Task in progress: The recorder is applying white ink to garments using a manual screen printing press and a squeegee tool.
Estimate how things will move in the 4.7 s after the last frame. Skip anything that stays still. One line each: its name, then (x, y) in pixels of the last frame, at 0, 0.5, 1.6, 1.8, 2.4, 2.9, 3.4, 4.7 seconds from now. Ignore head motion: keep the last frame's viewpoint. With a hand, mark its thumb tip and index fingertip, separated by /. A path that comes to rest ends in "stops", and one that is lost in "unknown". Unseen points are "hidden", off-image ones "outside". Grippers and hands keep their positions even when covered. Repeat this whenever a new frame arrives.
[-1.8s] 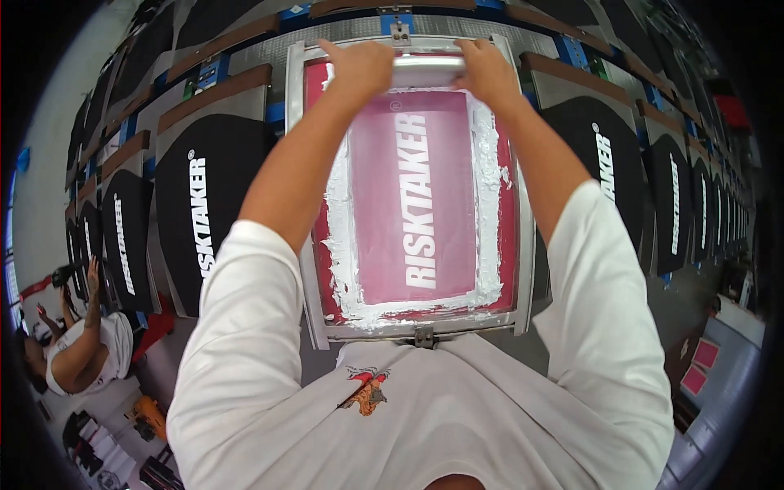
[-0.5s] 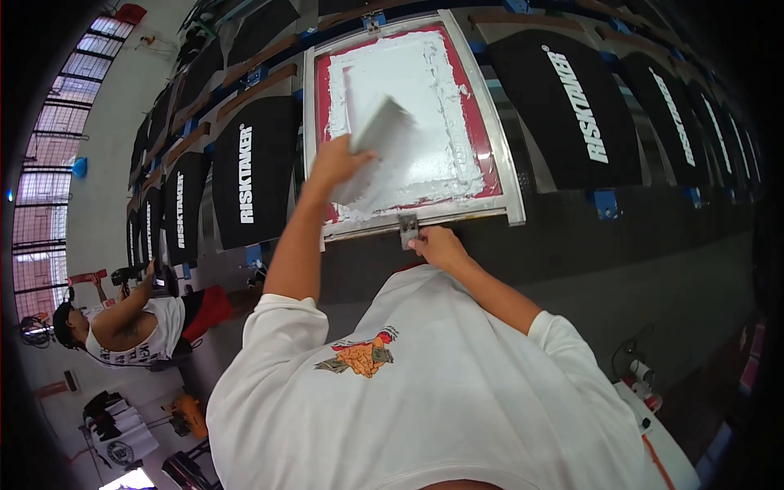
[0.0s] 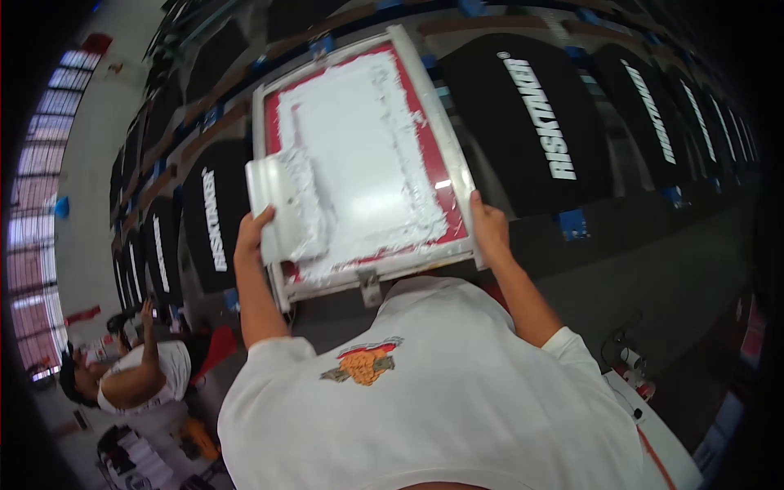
aluminum screen printing frame with red mesh: (358, 165) (503, 124) (506, 127) (504, 127) (507, 126) (507, 125) (509, 127) (519, 127)
metal-handled squeegee: (284, 206) (434, 143) (505, 70) (517, 81) (510, 54) (492, 43) (533, 86) (513, 114)
left hand: (273, 207)/(276, 207) (428, 139)/(418, 141) (486, 75)/(495, 67) (486, 71)/(503, 69) (497, 40)/(512, 42) (469, 49)/(476, 43) (505, 60)/(528, 60) (490, 135)/(488, 113)
right hand: (474, 193)/(469, 210) (611, 181)/(597, 200) (553, 261)/(552, 262) (553, 260)/(551, 260) (554, 261)/(551, 261) (553, 260)/(550, 259) (551, 257)/(551, 258) (550, 252)/(548, 250)

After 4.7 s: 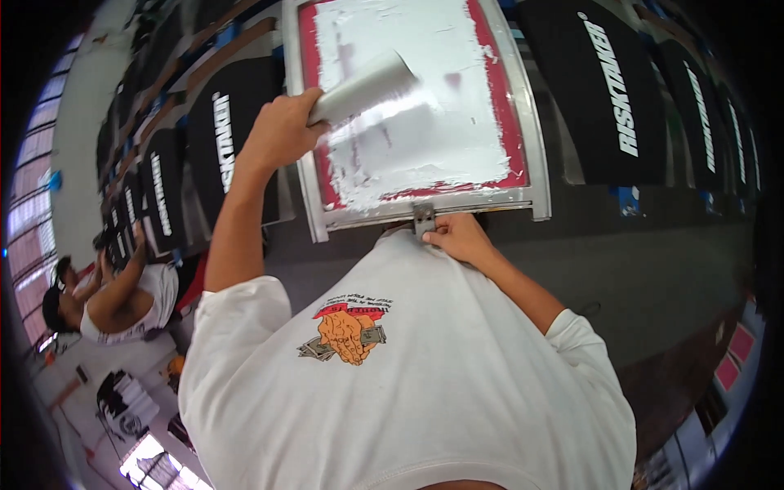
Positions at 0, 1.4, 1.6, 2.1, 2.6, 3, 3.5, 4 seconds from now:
aluminum screen printing frame with red mesh: (407, 96) (404, 87) (404, 86) (407, 89) (407, 87) (403, 83) (405, 88) (395, 85)
metal-handled squeegee: (355, 93) (317, 19) (315, 23) outside (408, 78) (412, 127) (393, 68) (415, 185)
left hand: (319, 125)/(321, 100) (318, 25)/(307, 23) (320, 20)/(308, 20) outside (373, 91)/(390, 77) (376, 144)/(393, 121) (365, 79)/(379, 62) (382, 191)/(400, 173)
right hand: (426, 238)/(431, 233) (426, 242)/(432, 239) (426, 241)/(431, 238) (429, 247)/(436, 243) (428, 238)/(432, 232) (426, 236)/(430, 231) (426, 241)/(431, 237) (441, 181)/(443, 146)

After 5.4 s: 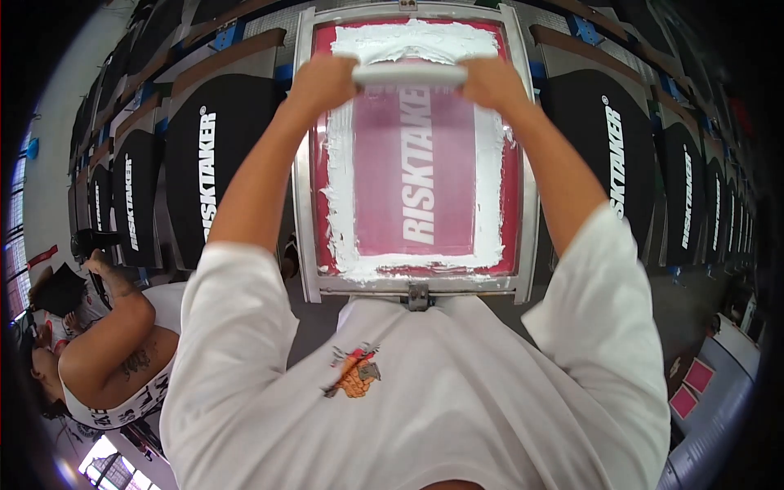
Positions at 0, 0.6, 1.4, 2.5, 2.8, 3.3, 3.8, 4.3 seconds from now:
aluminum screen printing frame with red mesh: (414, 153) (414, 153) (406, 146) (419, 145) (507, 160) (610, 177) (610, 170) (592, 164)
metal-handled squeegee: (408, 76) (401, 56) (407, 29) (318, 173) (385, 176) (554, 168) (574, 139) (608, 141)
left hand: (356, 87)/(355, 73) (350, 68)/(351, 59) (391, 40)/(397, 20) (305, 173)/(305, 171) (381, 176)/(371, 167) (561, 167)/(541, 158) (585, 150)/(564, 130) (597, 142)/(610, 133)
right hand: (468, 84)/(456, 70) (457, 59)/(450, 52) (410, 310)/(411, 305) (531, 223)/(524, 228) (594, 248)/(574, 247) (654, 237)/(638, 241) (650, 255)/(647, 250) (589, 294)/(588, 294)

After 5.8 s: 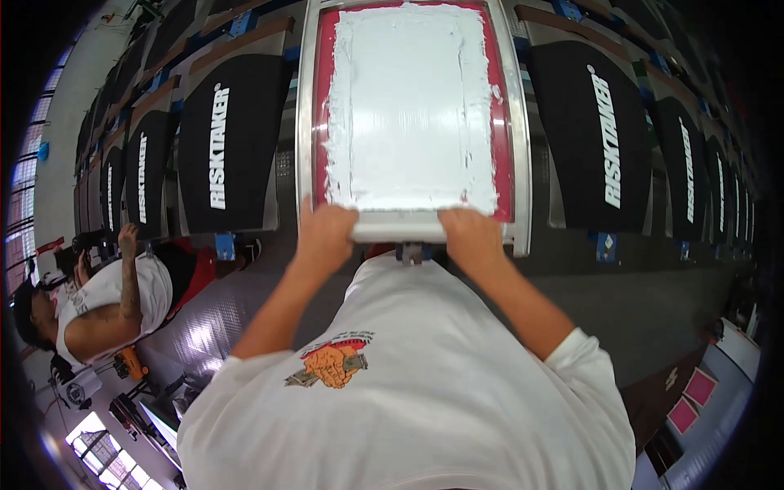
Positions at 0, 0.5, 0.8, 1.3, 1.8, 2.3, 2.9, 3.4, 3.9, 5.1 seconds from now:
aluminum screen printing frame with red mesh: (410, 113) (410, 113) (410, 113) (410, 113) (410, 113) (410, 113) (418, 111) (408, 108) (450, 119) (601, 139)
metal-handled squeegee: (399, 225) (404, 65) (408, 182) (411, 193) (410, 23) outside (417, 194) (324, 119) (335, 137) (563, 93)
left hand: (347, 230)/(355, 216) (356, 73)/(355, 63) (356, 186)/(366, 179) (345, 199)/(361, 183) (366, 33)/(369, 25) (396, 1)/outside (392, 196)/(404, 186) (328, 125)/(310, 121) (331, 133)/(327, 132) (571, 105)/(552, 92)
right hand: (452, 223)/(449, 224) (454, 77)/(452, 59) (468, 193)/(457, 182) (470, 198)/(456, 182) (455, 32)/(450, 21) (434, 266)/(440, 280) (405, 254)/(411, 252) (448, 240)/(446, 244) (562, 197)/(548, 206) (648, 233)/(641, 235)

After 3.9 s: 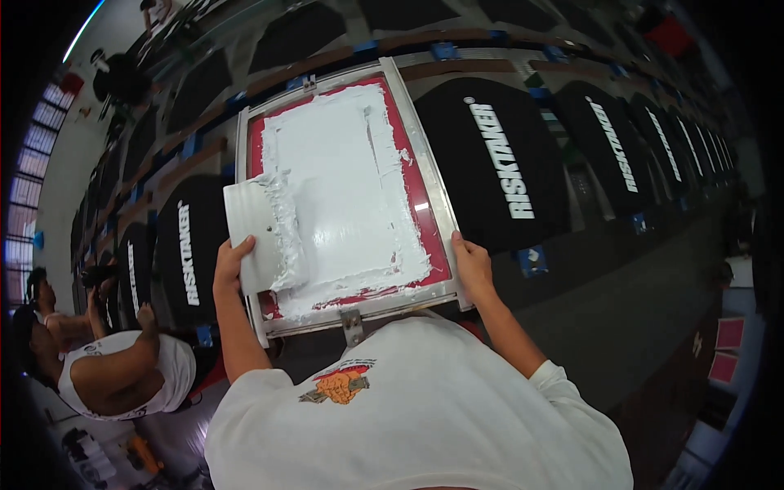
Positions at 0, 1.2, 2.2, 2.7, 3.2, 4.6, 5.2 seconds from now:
aluminum screen printing frame with red mesh: (343, 198) (492, 160) (491, 159) (490, 162) (490, 162) (490, 162) (473, 170)
metal-handled squeegee: (260, 235) (434, 136) (526, 213) (510, 249) (480, 111) (477, 80) (468, 76)
left hand: (254, 234)/(256, 232) (442, 144)/(426, 139) (503, 227)/(512, 210) (472, 262)/(475, 250) (447, 114)/(444, 108) (448, 86)/(445, 79) (456, 84)/(456, 72)
right hand: (457, 232)/(456, 243) (576, 227)/(573, 232) (519, 272)/(517, 278) (544, 235)/(539, 233) (514, 113)/(506, 103) (502, 86)/(497, 73) (519, 291)/(516, 294)

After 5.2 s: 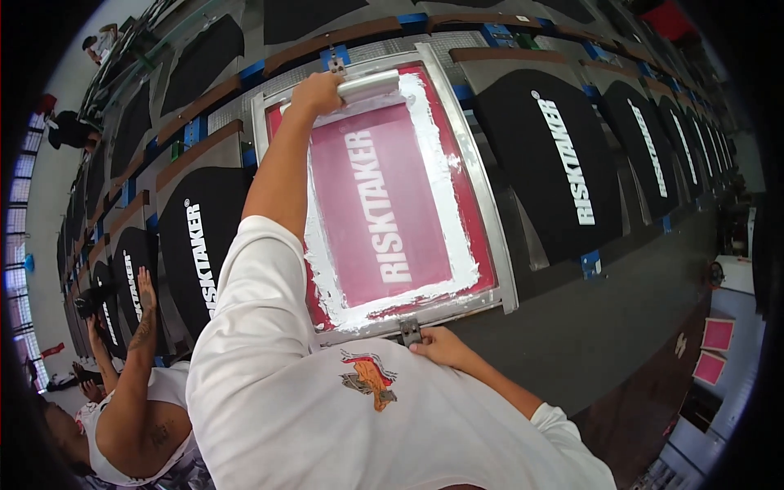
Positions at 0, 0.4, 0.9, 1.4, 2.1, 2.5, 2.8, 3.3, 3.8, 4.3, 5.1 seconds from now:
aluminum screen printing frame with red mesh: (377, 198) (378, 191) (376, 193) (429, 193) (556, 158) (558, 159) (546, 162) (552, 161) stops
metal-handled squeegee: (358, 89) (399, 283) (297, 234) (326, 239) (497, 169) (513, 142) (536, 81) (589, 199) (583, 256) (549, 139) (589, 243)
left hand: (341, 104)/(344, 87) (384, 295)/(393, 282) (298, 229)/(288, 232) (321, 240)/(315, 232) (501, 169)/(484, 169) (523, 151)/(502, 143) (523, 90)/(526, 81) (573, 211)/(580, 192) (556, 270)/(560, 263) (523, 148)/(514, 136) (557, 256)/(558, 247)
right hand: (410, 347)/(414, 344) (404, 331)/(408, 324) (466, 292)/(466, 288) (543, 248)/(534, 250) (624, 198)/(614, 208) (623, 228)/(622, 219) (580, 286)/(580, 288) (586, 276)/(582, 274) (602, 242)/(600, 243) (578, 147)/(570, 134) (614, 233)/(606, 226)

